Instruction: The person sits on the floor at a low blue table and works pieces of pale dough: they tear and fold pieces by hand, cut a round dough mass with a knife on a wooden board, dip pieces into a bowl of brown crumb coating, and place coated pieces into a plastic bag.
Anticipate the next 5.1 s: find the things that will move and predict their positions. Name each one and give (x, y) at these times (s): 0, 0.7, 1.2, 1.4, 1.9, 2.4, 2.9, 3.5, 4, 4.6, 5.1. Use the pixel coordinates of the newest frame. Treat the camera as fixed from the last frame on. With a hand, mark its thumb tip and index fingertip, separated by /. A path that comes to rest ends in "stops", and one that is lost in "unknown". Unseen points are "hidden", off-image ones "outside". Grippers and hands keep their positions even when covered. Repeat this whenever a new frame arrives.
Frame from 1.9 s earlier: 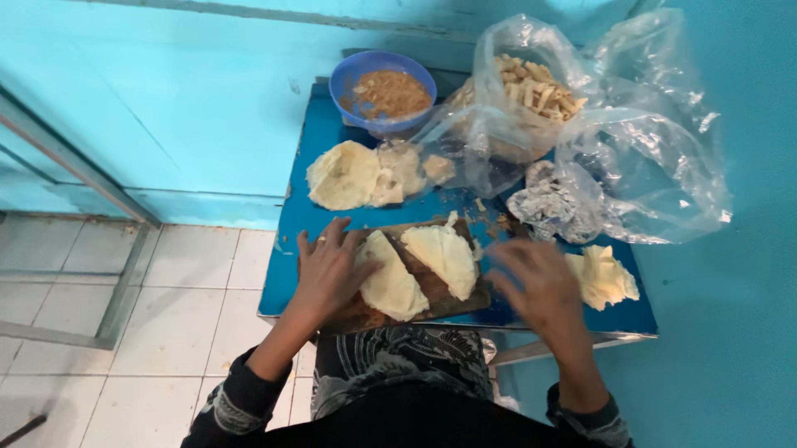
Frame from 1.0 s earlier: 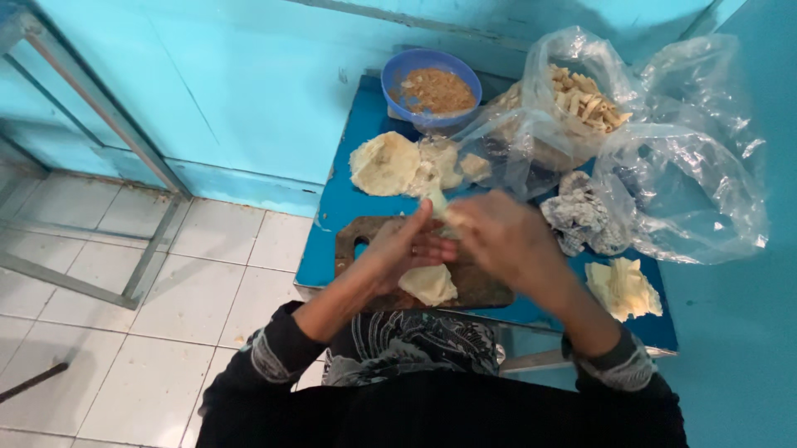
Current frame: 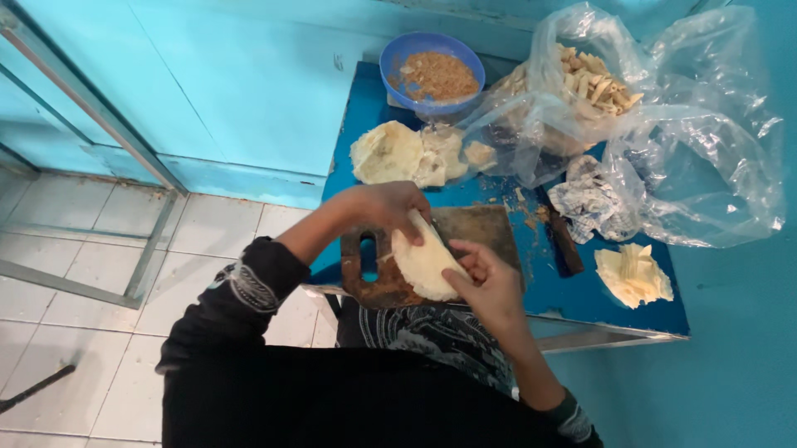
half-round stack of dough sheets: (426, 261) (425, 265) (447, 257) (452, 253) (448, 258) (451, 257) (448, 258) (443, 266) stops
dark-handled knife: (557, 234) (557, 234) (557, 234) (557, 234) (555, 222) (540, 242) (474, 286) (471, 282) (464, 280) (473, 287) (488, 307)
left hand: (414, 243)/(421, 225) (410, 257)/(424, 240) (415, 260)/(408, 240) (427, 261)/(421, 240) (422, 273)/(410, 253) (420, 295)/(423, 275) (420, 305)/(425, 283) (413, 281)/(455, 258) (414, 287)/(452, 261) (416, 278)/(452, 261) (436, 247)/(456, 244)
right hand: (445, 271)/(452, 241) (432, 284)/(451, 266) (457, 252)/(474, 221) (460, 237)/(467, 209) (554, 248)/(568, 221) (551, 277)/(562, 255) (491, 328)/(490, 292) (488, 339)/(485, 299) (472, 340)/(467, 298) (474, 341)/(472, 301) (517, 371)/(510, 330)

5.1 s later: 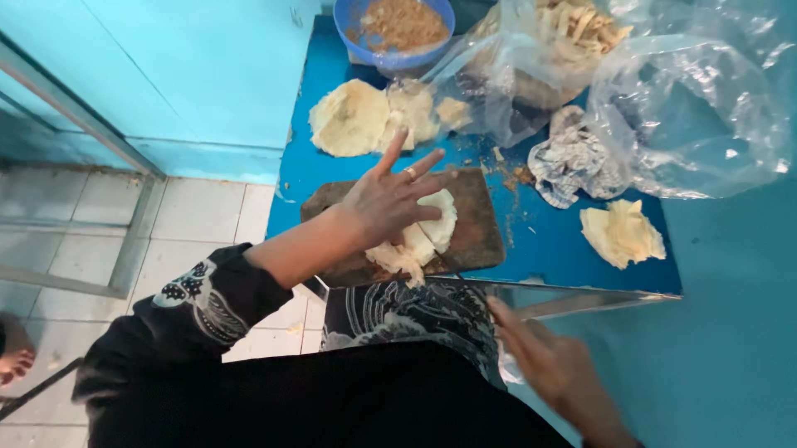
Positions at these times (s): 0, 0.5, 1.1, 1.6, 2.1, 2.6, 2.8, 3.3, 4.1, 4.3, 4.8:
half-round stack of dough sheets: (417, 240) (411, 229) (382, 234) (413, 205) (585, 228) hidden hidden hidden hidden hidden hidden
half-round stack of dough sheets: hidden hidden (410, 216) (577, 223) (599, 225) hidden hidden hidden hidden hidden hidden
dark-handled knife: (463, 279) (520, 198) stops
round stack of dough sheets: (349, 118) (349, 118) (349, 118) (349, 118) (349, 118) (356, 117) (354, 92) (379, 152) (394, 156) (403, 184) (428, 201)
left hand: (416, 219)/(438, 214) (397, 246)/(380, 215) (380, 251)/(375, 209) (410, 212)/(422, 171) (571, 218)/(582, 175) (358, 155)/(350, 142) (354, 90)/(352, 92) (368, 145)/(381, 143) (414, 205)/(414, 196) (405, 200)/(406, 196) (381, 208)/(366, 177)
right hand: (503, 341)/(495, 301) (527, 219)/(541, 200) (417, 226)/(391, 194) (580, 240)/(581, 209) (605, 202)/(610, 188) (555, 202)/(562, 176) (521, 197)/(521, 170) (418, 174)/(412, 149) (435, 189)/(436, 184) (445, 183)/(442, 185) (449, 189)/(452, 157)

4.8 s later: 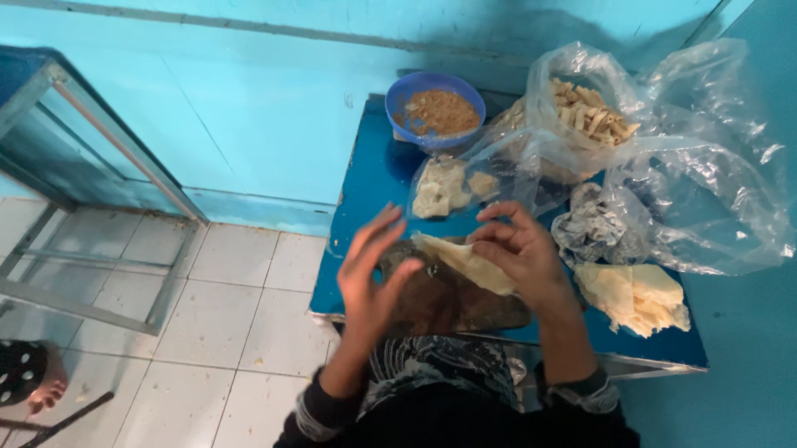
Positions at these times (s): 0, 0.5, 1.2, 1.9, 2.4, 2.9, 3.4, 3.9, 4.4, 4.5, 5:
round stack of dough sheets: (466, 263) (448, 276) (443, 272) (428, 282) (421, 294) (429, 286) (312, 285) (386, 293) (420, 279) (423, 282) (471, 285)
thin dough sheet: hidden hidden hidden hidden hidden hidden (559, 266) (442, 279) (456, 272) stops
left hand: (417, 264)/(405, 236) (421, 259)/(427, 264) (416, 294)/(410, 284) (400, 289)/(409, 279) (396, 290)/(404, 287) (398, 277)/(404, 280) (279, 284)/(290, 278) (356, 285)/(366, 282) (407, 301)/(419, 302) (415, 311)/(421, 305) (439, 328)/(435, 323)
right hand: (478, 249)/(481, 221) (443, 243)/(447, 225) (446, 284)/(453, 264) (455, 293)/(452, 260) (453, 282)/(442, 271) (464, 264)/(458, 254) (571, 259)/(572, 247) (461, 295)/(456, 281) (433, 306)/(434, 294) (440, 310)/(440, 296) (457, 328)/(461, 324)

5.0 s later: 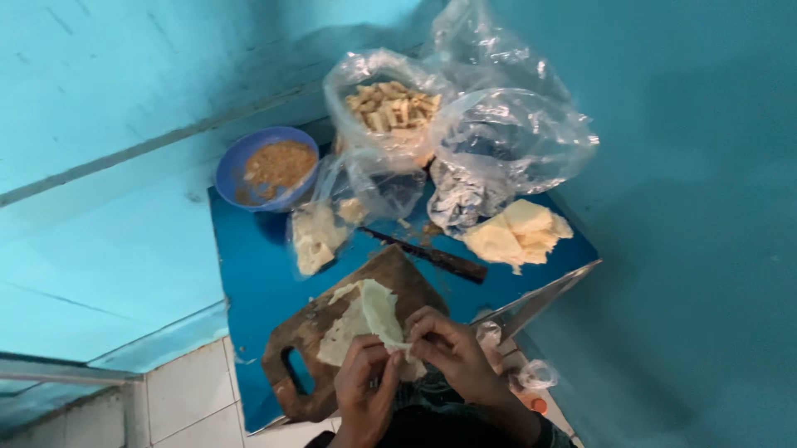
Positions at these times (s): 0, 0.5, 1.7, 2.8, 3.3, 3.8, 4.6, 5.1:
round stack of dough sheets: (382, 319) (448, 346) (369, 350) (380, 359) (389, 357) (392, 362) stops
left hand: (397, 354)/(391, 354) (420, 349)/(417, 350) (344, 366)/(335, 364) (355, 358)/(356, 352) (373, 356)/(369, 348) (376, 349)/(372, 354) (380, 352)/(377, 353) (356, 358)/(355, 356)
right hand: (410, 347)/(412, 340) (464, 308)/(461, 306) (404, 321)/(395, 313) (395, 316)/(394, 311) (394, 329)/(393, 323) (401, 313)/(395, 313) (392, 317)/(396, 311) (395, 346)/(391, 334)

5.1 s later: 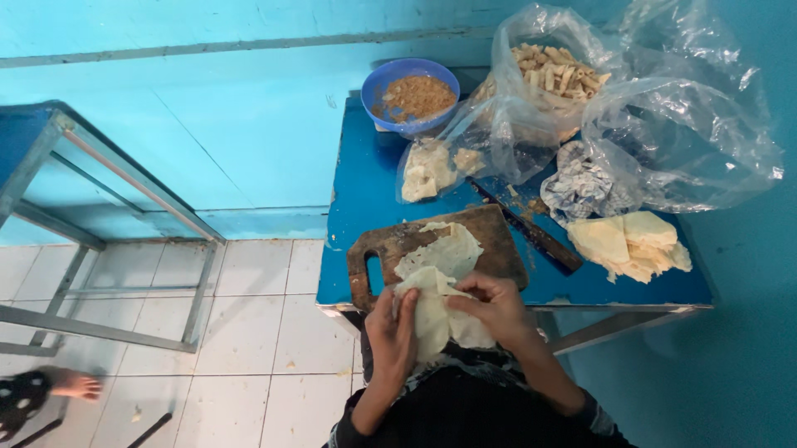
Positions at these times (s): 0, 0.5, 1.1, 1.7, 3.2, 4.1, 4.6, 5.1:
round stack of dough sheets: (438, 314) (436, 298) (436, 297) (418, 295) (352, 287) (427, 271) (422, 290) (430, 291)
thin dough sheet: hidden hidden hidden (464, 299) (437, 250) (444, 244) stops
left hand: (412, 292)/(411, 291) (428, 305)/(418, 288) (404, 287)/(409, 288) (374, 294)/(377, 289) (320, 287)/(327, 276) (415, 290)/(419, 271) (395, 282)/(429, 267) (396, 288)/(426, 258)
right hand: (446, 302)/(446, 290) (452, 285)/(455, 281) (456, 273)/(451, 264) (464, 276)/(452, 270) (424, 300)/(426, 269) (437, 298)/(433, 254) (437, 313)/(430, 267) (426, 307)/(436, 274)

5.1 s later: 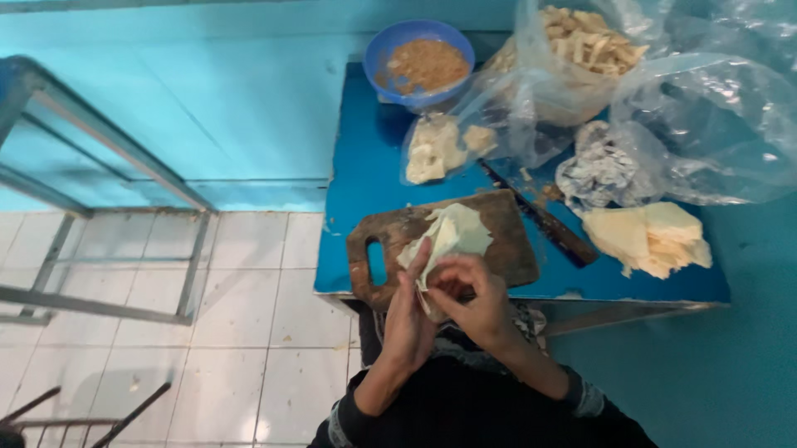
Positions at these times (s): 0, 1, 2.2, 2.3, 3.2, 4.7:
round stack of dough sheets: (432, 276) (441, 270) (408, 271) (376, 278) (370, 225) (379, 215)
thin dough sheet: hidden hidden (487, 258) (515, 259) (469, 237) (453, 244)
left hand: (397, 273)/(428, 241) (440, 283)/(430, 277) (400, 273)/(370, 246) (364, 275)/(336, 251) (355, 209)/(341, 179) (433, 273)/(438, 251)
right hand: (427, 293)/(439, 259) (449, 274)/(457, 240) (509, 248)/(511, 218) (546, 239)/(542, 210) (468, 236)/(463, 202) (457, 216)/(463, 206)

